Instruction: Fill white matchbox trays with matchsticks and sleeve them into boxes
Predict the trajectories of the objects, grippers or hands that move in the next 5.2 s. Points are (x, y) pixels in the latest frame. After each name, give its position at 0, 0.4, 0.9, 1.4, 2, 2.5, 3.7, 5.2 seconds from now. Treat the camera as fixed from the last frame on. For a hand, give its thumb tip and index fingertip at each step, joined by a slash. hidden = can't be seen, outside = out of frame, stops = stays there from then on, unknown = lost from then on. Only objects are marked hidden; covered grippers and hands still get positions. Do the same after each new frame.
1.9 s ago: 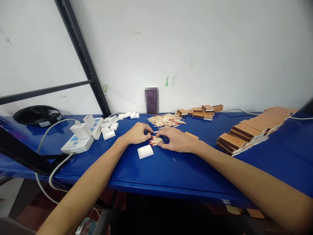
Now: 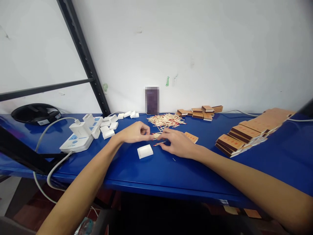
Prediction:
white matchbox tray: (145, 151) (148, 151) (152, 154) stops
left hand: (154, 140)/(147, 140) (152, 160)/(148, 149) (153, 133)/(152, 134) (153, 136)/(152, 135) (156, 139)/(152, 135) (154, 138)/(152, 135) (152, 135)/(152, 134) (152, 133)/(153, 134)

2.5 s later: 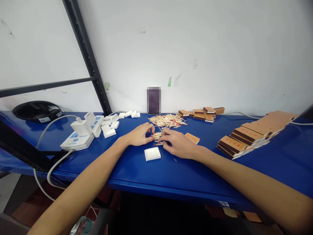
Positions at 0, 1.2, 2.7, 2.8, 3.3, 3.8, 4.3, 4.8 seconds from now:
left hand: (155, 138)/(153, 135) (153, 135)/(153, 134) (153, 134)/(154, 134) (152, 134)/(153, 133) (150, 140)/(155, 140) stops

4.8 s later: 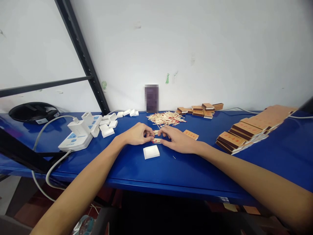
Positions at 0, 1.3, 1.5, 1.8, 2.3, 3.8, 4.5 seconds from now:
right hand: (162, 141)/(159, 138) (156, 141)/(155, 136) (158, 144)/(155, 136) (161, 138)/(157, 136) (160, 139)/(157, 136) (161, 137)/(158, 135) (159, 134)/(158, 134)

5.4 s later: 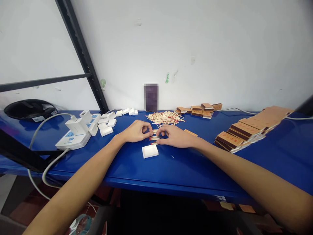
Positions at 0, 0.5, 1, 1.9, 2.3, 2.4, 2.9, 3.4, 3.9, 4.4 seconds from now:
white matchbox tray: (150, 151) (150, 151) (150, 151) (150, 151) (150, 150) (150, 150) (149, 150) (158, 153) stops
bunch of red-tipped matchsticks: (154, 138) (153, 135) (154, 136) (148, 147) (150, 150) (149, 151) (150, 149) (158, 153) stops
left hand: (152, 134)/(150, 134) (154, 139)/(152, 136) (150, 138)/(148, 141) (150, 151)/(149, 154) (152, 152)/(152, 146) (149, 155)/(152, 142) (154, 157)/(152, 150) (159, 148)/(158, 144) (149, 140)/(149, 142) (157, 136)/(162, 138)
right hand: (156, 142)/(158, 139) (154, 138)/(156, 137) (155, 138)/(156, 139) (159, 137)/(159, 139) (161, 135)/(161, 137) (160, 137)/(161, 139) (156, 148)/(158, 150) (160, 137)/(161, 138) (171, 144)/(173, 145) (170, 145)/(172, 145)

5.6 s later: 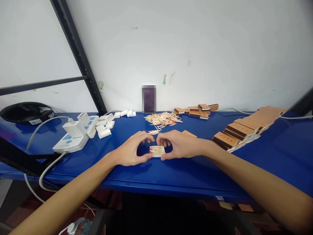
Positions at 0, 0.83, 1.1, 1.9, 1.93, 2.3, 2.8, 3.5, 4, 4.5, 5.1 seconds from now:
small bunch of red-tipped matchsticks: (154, 133) (154, 133) (154, 133) (154, 135) (154, 136) (156, 135) (155, 134) (154, 137) (156, 135) (157, 138) (156, 139)
left hand: (153, 157)/(156, 144) (154, 153)/(154, 147) (153, 153)/(154, 145) (154, 137)/(155, 136) (154, 137)/(155, 136) (156, 136)/(155, 136) (152, 133)/(153, 135) (152, 134)/(156, 135) (151, 137)/(155, 136) (154, 137)/(156, 138) (150, 135)/(150, 135)
right hand: (162, 160)/(160, 148) (162, 152)/(164, 150) (161, 147)/(161, 149) (158, 136)/(157, 138) (158, 136)/(158, 138) (161, 135)/(157, 137) (163, 137)/(155, 138) (156, 138)/(157, 140) (160, 137)/(159, 138) (162, 134)/(162, 140) (162, 141)/(163, 142)

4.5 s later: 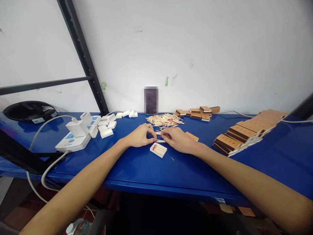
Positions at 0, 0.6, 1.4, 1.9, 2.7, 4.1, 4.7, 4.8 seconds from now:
left hand: (156, 138)/(157, 139) (152, 136)/(151, 136) (154, 134)/(157, 134) (154, 137)/(156, 139) (153, 133)/(154, 133) (159, 140)/(155, 140) stops
right hand: (163, 135)/(164, 141) (163, 142)/(164, 144) (164, 135)/(159, 137) (165, 134)/(160, 134) (165, 135)/(159, 135) (159, 140)/(162, 141) (161, 140)/(163, 140) (161, 142)/(164, 141)

